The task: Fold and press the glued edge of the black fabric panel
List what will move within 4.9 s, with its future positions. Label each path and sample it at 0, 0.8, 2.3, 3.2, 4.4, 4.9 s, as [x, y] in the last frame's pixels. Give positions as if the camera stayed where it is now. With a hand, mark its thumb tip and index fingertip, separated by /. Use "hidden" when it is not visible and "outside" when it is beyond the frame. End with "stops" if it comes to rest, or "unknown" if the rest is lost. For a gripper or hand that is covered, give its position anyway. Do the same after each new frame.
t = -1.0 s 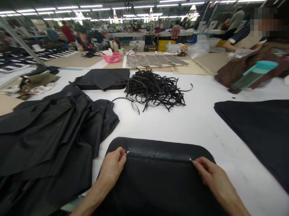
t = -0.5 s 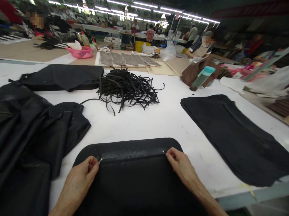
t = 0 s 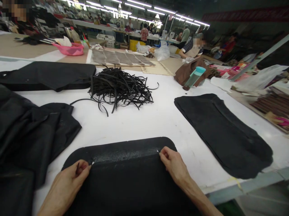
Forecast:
thin black fabric strip: hidden hidden hidden hidden [131, 169] [130, 154]
left hand: [90, 166]/[85, 173] [87, 167]/[84, 174] [111, 188]/[128, 169] [71, 192]/[92, 172] [95, 184]/[94, 191] [89, 159]/[88, 164]
right hand: [162, 153]/[163, 159] [159, 154]/[162, 159] [140, 172]/[128, 162] [170, 161]/[162, 155] [160, 153]/[162, 162] [159, 147]/[161, 152]

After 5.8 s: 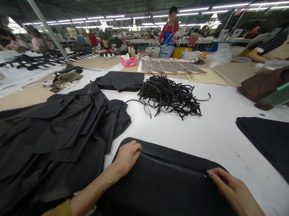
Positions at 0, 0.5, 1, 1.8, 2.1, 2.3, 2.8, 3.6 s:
left hand: [138, 152]/[141, 154] [136, 148]/[136, 152] [134, 149]/[135, 153] [136, 149]/[136, 153] [135, 150]/[135, 153] [135, 150]/[135, 153] [135, 150]/[135, 152] [130, 164]/[147, 156]

